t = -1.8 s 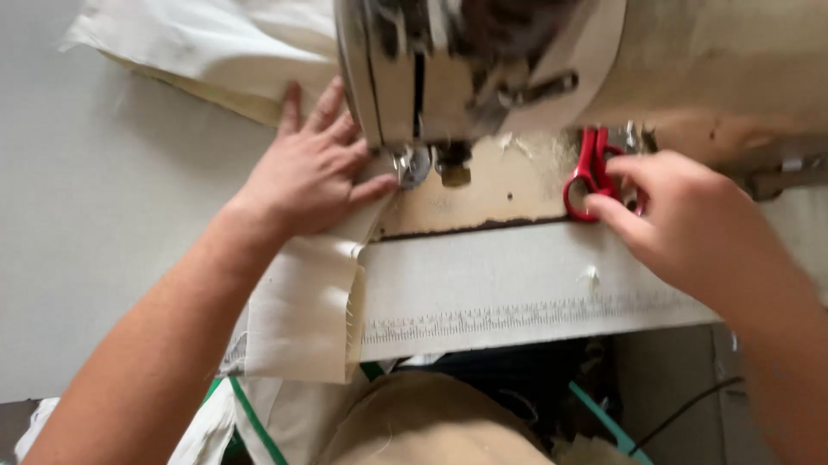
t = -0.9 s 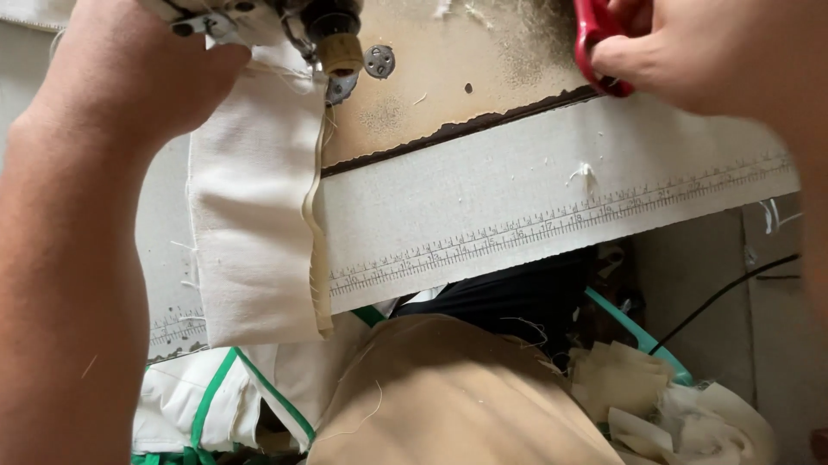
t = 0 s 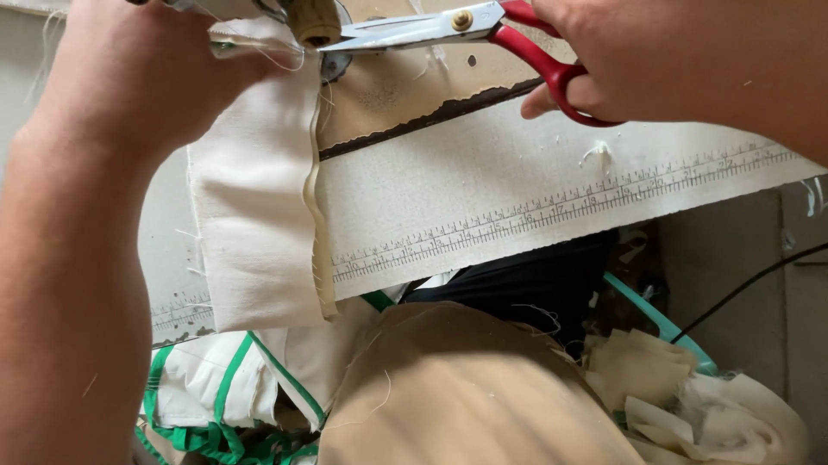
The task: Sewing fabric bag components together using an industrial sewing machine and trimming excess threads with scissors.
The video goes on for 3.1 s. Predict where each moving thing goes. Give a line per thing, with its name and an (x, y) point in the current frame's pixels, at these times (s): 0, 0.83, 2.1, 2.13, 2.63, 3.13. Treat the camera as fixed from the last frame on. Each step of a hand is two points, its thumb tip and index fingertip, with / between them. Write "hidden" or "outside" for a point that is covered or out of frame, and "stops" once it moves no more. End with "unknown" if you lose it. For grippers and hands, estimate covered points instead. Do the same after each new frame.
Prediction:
red-handled scissors: (498, 28) (492, 26) outside outside outside outside
cream and white fabric bag with green handles: hidden (266, 144) (243, 135) (245, 136) outside outside
right hand: (531, 119)/(524, 8) (533, 101)/(529, 17) unknown

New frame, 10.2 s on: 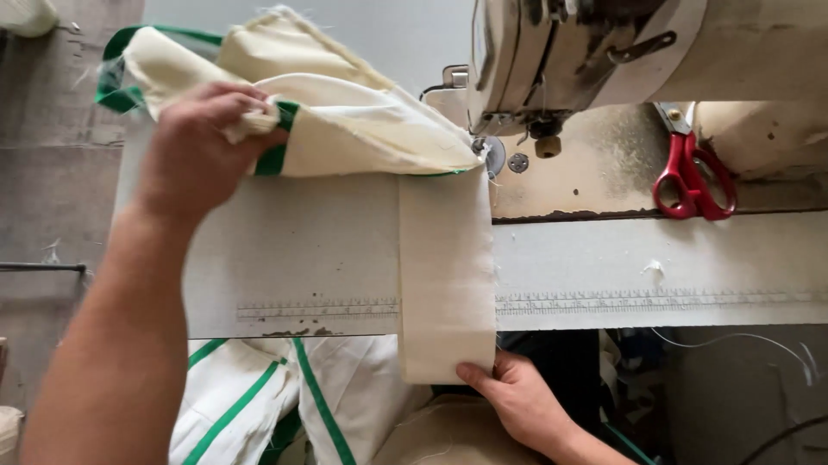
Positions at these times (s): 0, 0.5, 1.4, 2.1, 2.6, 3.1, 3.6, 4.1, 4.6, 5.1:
cream and white fabric bag with green handles: (317, 116) (304, 205) (339, 262) (336, 264) (346, 266) (353, 262) (349, 252) (346, 251) (342, 247) (345, 230)
left hand: (285, 138)/(269, 105) (320, 317)/(262, 259) (461, 275)/(497, 254) (470, 285)/(447, 253) (477, 247)/(471, 240) (498, 265)/(484, 252) (486, 290)/(484, 255) (487, 276)/(488, 254) (489, 269)/(487, 224) (486, 226)/(487, 184)
right hand: (462, 366)/(447, 356) (449, 368)/(437, 363) (459, 377)/(446, 378) (468, 374)/(479, 387) (486, 329)/(469, 336) (506, 332)/(500, 347) (505, 320)/(515, 308) (497, 312)/(502, 322) (495, 321)/(501, 315) (508, 280)/(499, 267)

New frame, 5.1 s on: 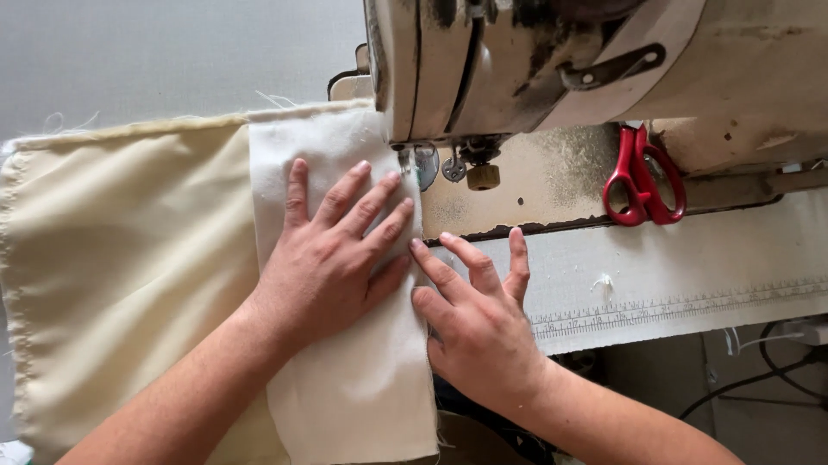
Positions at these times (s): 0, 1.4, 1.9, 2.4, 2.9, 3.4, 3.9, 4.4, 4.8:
cream and white fabric bag with green handles: (220, 284) (226, 292) (221, 284) (218, 287) (217, 277) (211, 232) (202, 238) (229, 243) (224, 232)
left hand: (409, 257)/(408, 204) (399, 282)/(413, 244) (406, 286)/(385, 268) (403, 266)/(390, 271) (403, 285)/(415, 248) (397, 239)/(410, 191) (272, 334)/(312, 294) (383, 376)/(416, 331) (398, 380)/(402, 296)
right hand: (439, 318)/(426, 307) (441, 326)/(415, 319) (436, 336)/(431, 309) (442, 328)/(412, 330) (438, 341)/(434, 342) (410, 292)/(418, 275) (404, 350)/(413, 312) (429, 341)/(417, 301) (410, 345)/(421, 301)

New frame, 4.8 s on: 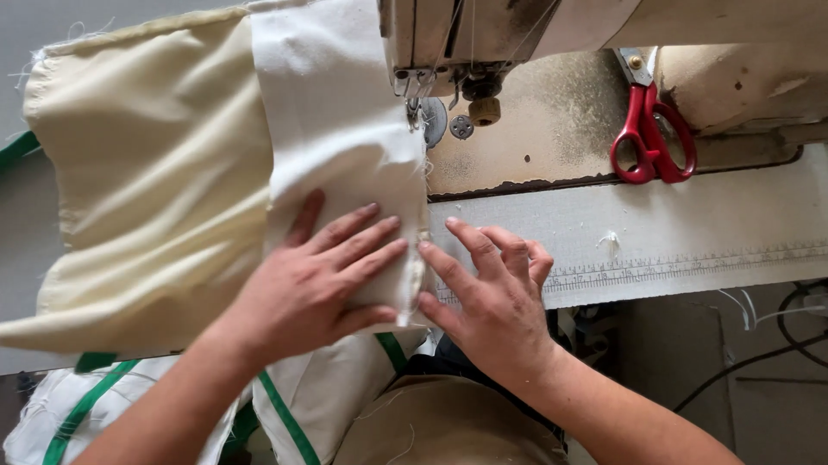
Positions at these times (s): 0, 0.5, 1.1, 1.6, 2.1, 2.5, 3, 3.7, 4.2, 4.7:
cream and white fabric bag with green handles: (239, 174) (238, 179) (238, 177) (234, 178) (232, 181) (231, 174) (233, 137) (240, 159) (251, 181) (222, 106)
left hand: (401, 320)/(406, 242) (399, 253)/(394, 255) (401, 239)/(399, 200) (390, 221)/(383, 222) (404, 224)/(391, 227) (408, 215)/(409, 176) (402, 160)/(398, 133) outside outside (299, 213)/(235, 129)
right hand: (413, 293)/(424, 249) (414, 298)/(430, 240) (413, 298)/(445, 230) (425, 294)/(422, 236) (431, 280)/(430, 257) (434, 287)/(434, 256) (424, 228)/(422, 192) (445, 247)/(435, 198) (446, 255)/(444, 205) (403, 284)/(411, 224)

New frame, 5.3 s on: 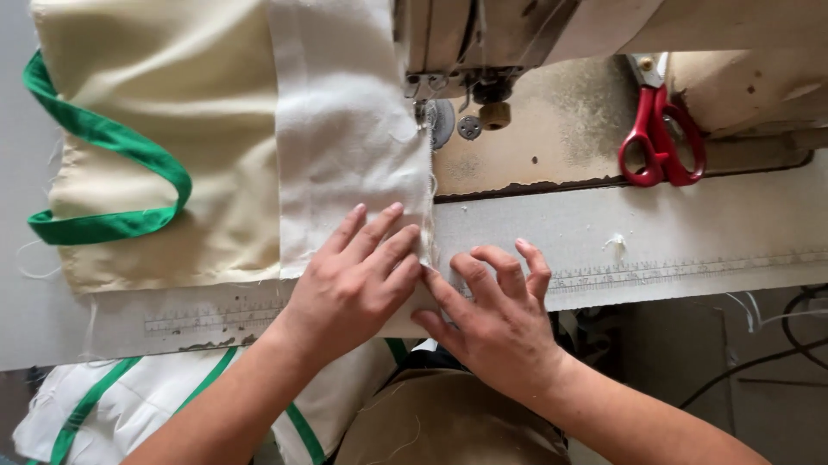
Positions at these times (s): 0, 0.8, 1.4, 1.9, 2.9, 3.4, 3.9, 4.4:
cream and white fabric bag with green handles: (239, 129) (242, 131) (240, 117) (241, 84) (253, 98) (238, 97) (240, 90) (232, 87)
left hand: (417, 264)/(412, 256) (424, 228)/(426, 192) (425, 211)/(425, 177) (428, 184)/(428, 136) (410, 213)/(421, 203) (426, 220)/(428, 192) (431, 220)/(433, 171) (424, 229)/(431, 173)
right hand: (413, 307)/(426, 272) (417, 314)/(427, 269) (414, 313)/(437, 280) (419, 278)/(442, 250) (413, 293)/(426, 242) (410, 298)/(420, 241) (444, 189)/(452, 157) (437, 176)/(429, 129)

